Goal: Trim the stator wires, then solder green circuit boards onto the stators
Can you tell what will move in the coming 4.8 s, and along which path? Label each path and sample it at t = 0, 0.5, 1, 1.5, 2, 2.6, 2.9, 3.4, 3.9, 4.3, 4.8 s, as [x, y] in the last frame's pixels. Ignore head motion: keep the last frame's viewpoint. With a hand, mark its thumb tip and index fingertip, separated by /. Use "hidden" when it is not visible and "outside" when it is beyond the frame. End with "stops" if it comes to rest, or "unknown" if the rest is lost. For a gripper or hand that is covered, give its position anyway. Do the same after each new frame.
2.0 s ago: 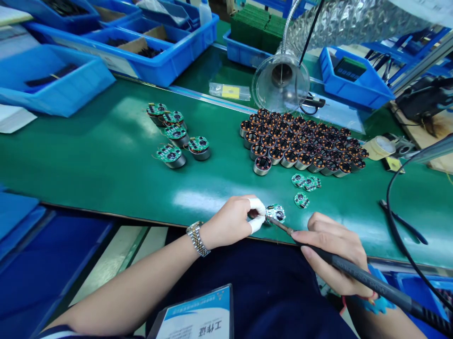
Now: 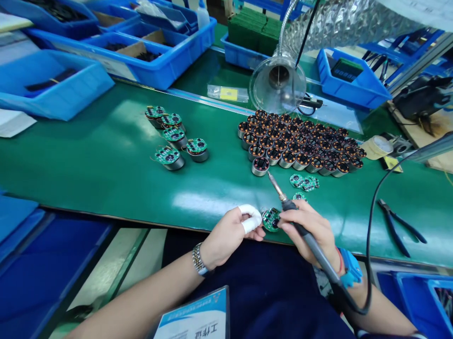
soldering iron: [310, 240] [344, 227] [340, 225] [362, 230] outside [398, 175] [359, 168] [374, 193] [336, 219] [310, 217] [314, 227]
stator with green circuit board: [272, 219] [272, 221] [273, 220] [274, 220] [268, 222] [248, 204] [209, 162] [202, 153] stops
copper-wound stator: hidden hidden hidden hidden hidden hidden hidden [354, 189] [282, 215] [273, 213] [268, 222]
round green circuit board: [299, 198] [299, 198] [299, 198] [299, 198] [299, 198] [299, 198] [299, 198] [299, 198] [299, 198] [299, 211] [294, 216]
left hand: [265, 220]/[262, 223] [264, 221]/[261, 223] [264, 222]/[262, 223] [265, 221]/[262, 223] [253, 220]/[250, 209] [252, 210]/[237, 178] [213, 174]/[182, 147] [224, 181]/[218, 161] [257, 232]/[265, 209] [272, 228]/[275, 202] [263, 237]/[270, 211]
right hand: [285, 227]/[278, 218] [307, 226]/[295, 220] [304, 227]/[290, 220] [329, 229]/[318, 219] [436, 183]/[432, 173] [391, 159]/[391, 149] [354, 167]/[354, 153] [362, 189]/[371, 175] [320, 216]/[320, 207] [298, 218]/[300, 203] [300, 226]/[301, 212]

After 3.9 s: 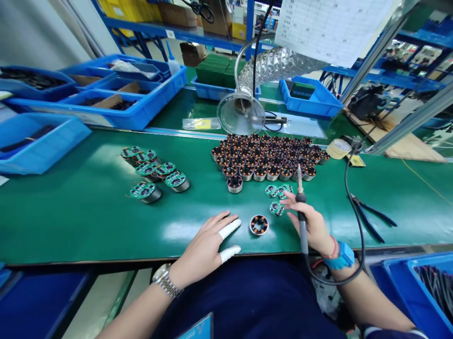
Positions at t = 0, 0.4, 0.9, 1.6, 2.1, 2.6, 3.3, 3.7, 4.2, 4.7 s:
soldering iron: [302, 218] [285, 222] [288, 230] [271, 242] [270, 241] [262, 242] [300, 258] [294, 256] [295, 256] [267, 247]
copper-wound stator: [259, 225] [250, 225] [246, 235] stops
round green circuit board: [277, 209] [277, 218] [272, 224] [248, 235] [248, 235] [245, 237] [249, 235] stops
left hand: [237, 247]/[243, 223] [251, 240]/[252, 214] [244, 250]/[248, 223] [232, 243]/[237, 239] [233, 243]/[236, 239] [242, 233]/[241, 237] [239, 234]/[238, 234] stops
right hand: [291, 219]/[286, 211] [275, 225]/[274, 210] [277, 232]/[275, 218] [256, 250]/[252, 229] [255, 250]/[252, 228] [249, 240]/[239, 231] [273, 250]/[258, 241] [267, 251]/[253, 242] [272, 252]/[258, 240] [250, 247]/[244, 229]

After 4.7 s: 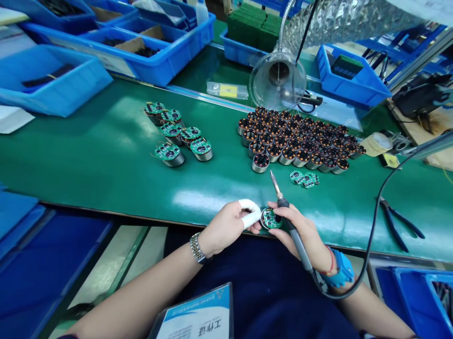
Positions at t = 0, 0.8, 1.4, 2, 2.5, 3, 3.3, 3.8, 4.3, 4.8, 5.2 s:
soldering iron: [295, 235] [298, 231] [349, 261] [345, 265] [349, 265] [296, 225] [294, 231] [300, 226] [293, 229] [343, 239] [348, 230]
left hand: [265, 217]/[263, 217] [262, 221]/[263, 221] [259, 220]/[263, 223] [258, 220]/[263, 224] [258, 220]/[262, 224] [259, 221]/[266, 218] [266, 231]/[270, 228] [270, 221]/[266, 224] [268, 218]/[266, 218] stops
right hand: [274, 231]/[272, 212] [276, 230]/[274, 209] [313, 245]/[301, 230] [310, 250]/[294, 240] [316, 250]/[300, 240] [277, 229]/[270, 210] [273, 231]/[276, 209] [276, 226]/[278, 206] [278, 218]/[268, 211] [308, 226]/[302, 208] [310, 227]/[300, 219]

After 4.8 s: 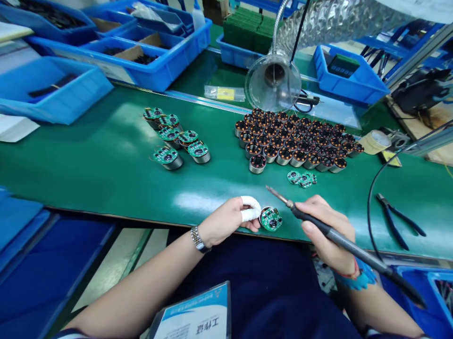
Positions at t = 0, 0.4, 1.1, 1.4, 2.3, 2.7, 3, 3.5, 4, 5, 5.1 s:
soldering iron: [336, 237] [342, 229] [338, 225] [347, 227] [424, 170] [389, 153] [371, 153] [361, 157] [343, 218] [318, 226] [317, 227]
copper-wound stator: [270, 220] [271, 220] [271, 221] [271, 221] [266, 218] [200, 170] [192, 157] [187, 151] stops
round green circuit board: [270, 218] [271, 218] [271, 218] [271, 218] [269, 216] [200, 165] [192, 152] [186, 147] stops
copper-wound stator: [357, 150] [357, 150] [357, 150] [357, 150] [357, 150] [357, 150] [357, 150] [357, 149] [321, 206] [271, 211] [271, 211]
round green circuit board: [304, 181] [304, 181] [304, 181] [304, 181] [304, 181] [304, 181] [304, 181] [304, 181] [304, 181] [299, 217] [300, 217]
left hand: [264, 214]/[260, 216] [262, 216]/[261, 217] [263, 216]/[261, 218] [263, 216]/[261, 218] [266, 228]/[266, 190] [210, 174]/[185, 151] [202, 159]/[179, 136] [213, 182]/[191, 154] [241, 219]/[246, 205] [257, 223]/[258, 202] [254, 224]/[253, 212]
right hand: [302, 225]/[296, 208] [305, 226]/[294, 219] [304, 224]/[294, 218] [312, 224]/[301, 217] [408, 152]/[407, 146] [376, 150]/[382, 143] [359, 154]/[364, 142] [359, 157]/[361, 144] [328, 218]/[331, 210] [301, 227]/[304, 209] [306, 227]/[302, 215]

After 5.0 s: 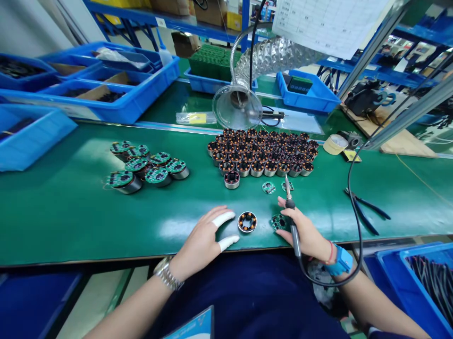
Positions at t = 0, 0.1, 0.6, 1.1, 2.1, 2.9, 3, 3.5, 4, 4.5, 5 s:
soldering iron: [294, 228] [293, 229] [290, 233] [275, 226] [261, 231] [294, 231] [293, 230] [292, 231] [278, 230] [269, 228] [270, 228]
round green circuit board: [278, 222] [279, 223] [276, 224] [258, 218] [245, 222] [251, 220] [251, 220] [252, 220] [251, 220] stops
left hand: [237, 236]/[236, 215] [233, 239]/[232, 227] [230, 239]/[238, 233] [236, 222]/[238, 213] [240, 216]/[240, 221] [240, 217]/[240, 221] [240, 217]/[240, 221] [240, 216]/[240, 220] [240, 216]/[241, 219] [232, 216]/[234, 218] [240, 224]/[244, 225]
right hand: [279, 232]/[279, 214] [284, 231]/[278, 220] [279, 234]/[275, 223] [260, 229]/[258, 212] [250, 225]/[238, 220] [268, 228]/[255, 224] [267, 228]/[255, 224] [267, 229]/[254, 224] [261, 229]/[256, 213] [253, 230]/[247, 216] [254, 230]/[248, 214]

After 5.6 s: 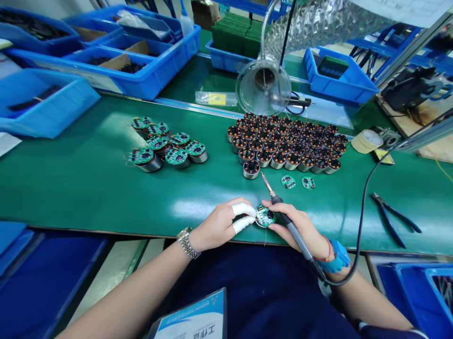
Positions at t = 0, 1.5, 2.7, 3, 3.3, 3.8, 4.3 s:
soldering iron: [293, 230] [328, 260] [290, 231] [289, 235] [283, 234] [319, 238] [329, 221]
copper-wound stator: [265, 218] [264, 217] [267, 220] [264, 224] stops
round green circuit board: [265, 216] [265, 213] [267, 218] [265, 222] [261, 226] [264, 222] [264, 222]
left hand: [253, 219]/[257, 220] [251, 219]/[254, 222] [262, 240]/[267, 235] [259, 225]/[257, 229] [259, 225]/[255, 224] [256, 223]/[253, 222] [255, 222]/[254, 222]
right hand: [272, 227]/[268, 210] [294, 247]/[279, 238] [271, 232]/[270, 211] [267, 231]/[264, 216] [262, 225]/[253, 217] [287, 229]/[279, 209] [293, 223]/[282, 218]

